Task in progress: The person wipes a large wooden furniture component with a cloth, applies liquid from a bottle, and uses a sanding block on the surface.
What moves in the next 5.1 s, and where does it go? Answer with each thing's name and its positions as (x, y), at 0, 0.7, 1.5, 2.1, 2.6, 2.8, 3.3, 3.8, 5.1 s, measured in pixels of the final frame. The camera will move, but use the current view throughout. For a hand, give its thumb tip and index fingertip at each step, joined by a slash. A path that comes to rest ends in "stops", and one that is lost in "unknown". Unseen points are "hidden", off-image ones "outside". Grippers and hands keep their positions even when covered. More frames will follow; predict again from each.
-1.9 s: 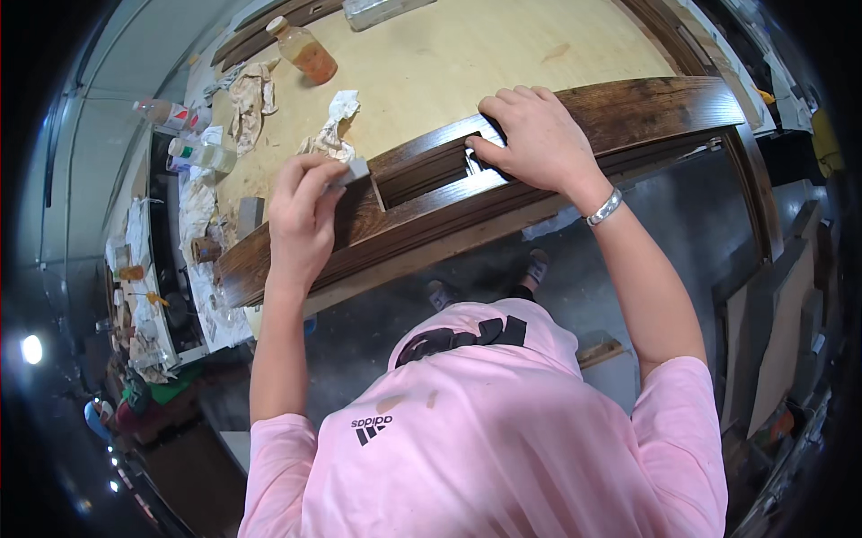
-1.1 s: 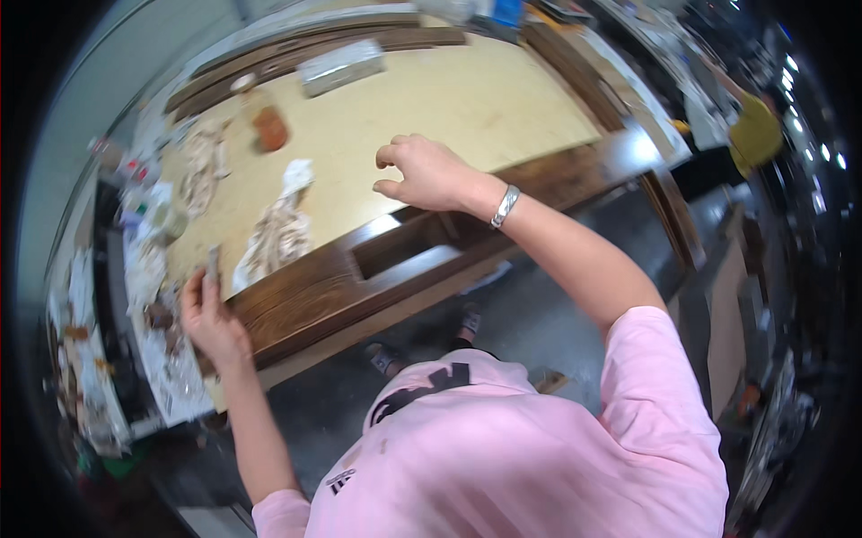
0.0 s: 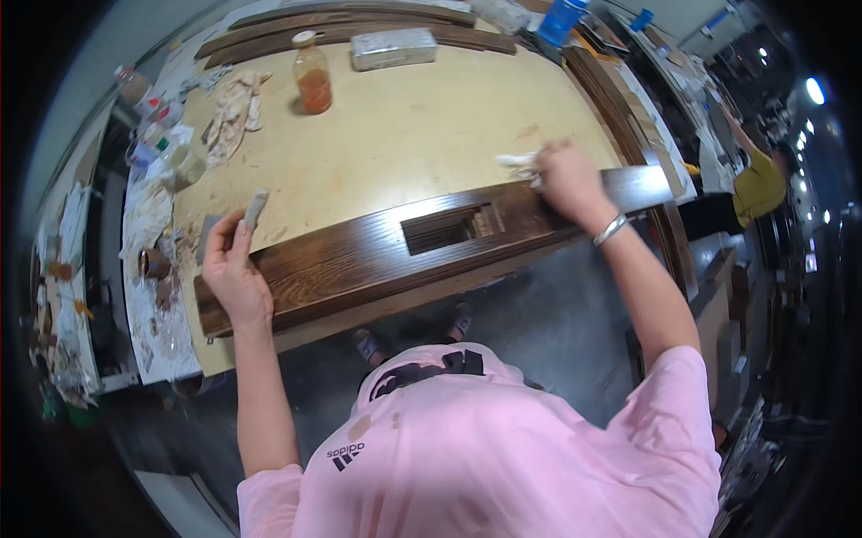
small grey sanding pad: (255, 208) (243, 212) (187, 334) hidden hidden hidden hidden hidden hidden
stained white cloth: (525, 167) (615, 168) (566, 154) (468, 179) (572, 159) (616, 159) (606, 161) (603, 161) (610, 169)
dark wooden panel with rectangular cutout: (496, 222) (496, 222) (496, 222) (496, 222) (502, 208) (496, 205) (505, 202) (501, 204) (519, 199)
left hand: (240, 228)/(237, 213) (228, 227)/(226, 214) (175, 341)/(184, 338) (237, 239)/(236, 223) (325, 228)/(314, 227) (316, 229)/(306, 231) (311, 230)/(300, 234) stops
right hand: (534, 174)/(541, 167) (617, 177)/(621, 164) (577, 176)/(566, 158) (471, 212)/(468, 202) (582, 174)/(575, 163) (617, 162)/(618, 153) (602, 171)/(604, 160) (602, 172)/(603, 160) (598, 200)/(606, 186)

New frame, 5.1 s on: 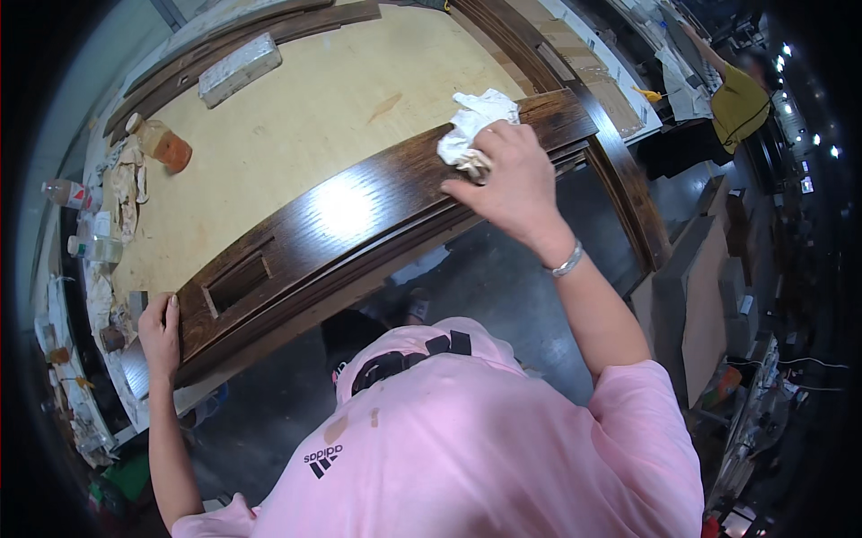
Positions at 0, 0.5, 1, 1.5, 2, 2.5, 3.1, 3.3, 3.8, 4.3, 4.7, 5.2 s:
small grey sanding pad: hidden hidden hidden hidden hidden hidden hidden hidden (139, 383) (136, 366) (156, 283) (207, 282)
stained white cloth: (474, 129) (465, 135) (385, 129) (420, 121) (461, 109) (593, 115) (606, 124) (610, 63) (325, 163) (305, 179) (294, 181) (287, 189)
dark wooden panel with rectangular cutout: (321, 222) (318, 227) (317, 232) (317, 229) (319, 225) (314, 229) (327, 232) (320, 235) (323, 231) (310, 249) stops
left hand: (171, 299)/(173, 301) (171, 298)/(171, 301) (174, 302)/(173, 305) (173, 299)/(174, 304) (173, 298)/(174, 303) (184, 290)/(181, 293) (187, 290)/(185, 297) (189, 288)/(190, 293) (114, 366)/(111, 361) (143, 374)/(136, 372) (153, 301)/(143, 277) (194, 307)/(193, 288)
right hand: (460, 178)/(473, 155) (463, 180)/(470, 155) (422, 161)/(406, 143) (441, 125)/(447, 125) (470, 111)/(476, 115) (590, 109)/(587, 113) (603, 115)/(604, 112) (618, 61)/(614, 66) (334, 168)/(339, 160) (318, 184)/(320, 178) (306, 188)/(310, 181) (292, 197)/(303, 189)

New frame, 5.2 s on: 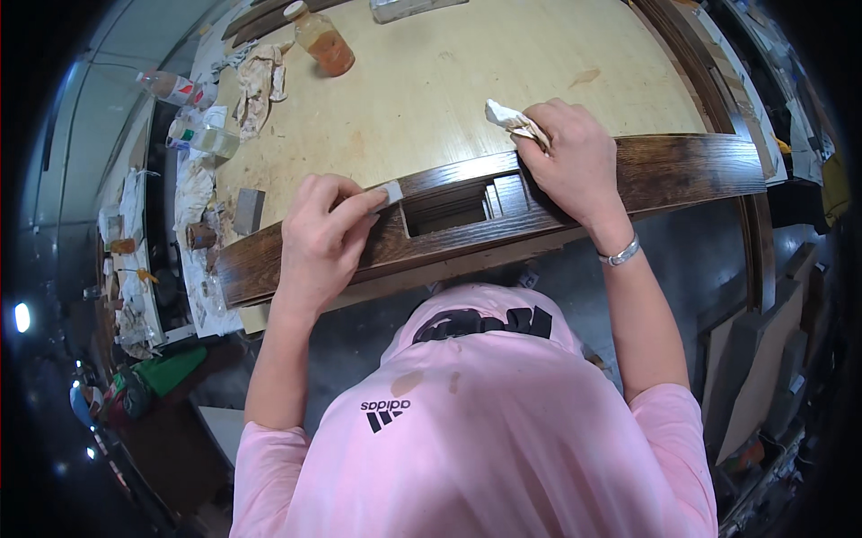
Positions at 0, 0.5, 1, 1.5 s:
small grey sanding pad: (387, 194) (391, 192) (197, 276) (228, 277)
stained white cloth: (516, 124) (515, 119) (529, 121) (534, 71)
left hand: (364, 217)/(377, 194) (373, 214)/(386, 196) (203, 282)/(207, 281) (190, 255)/(193, 248)
right hand: (523, 134)/(532, 130) (523, 131)/(528, 125) (545, 132)/(546, 119) (558, 58)/(538, 50)

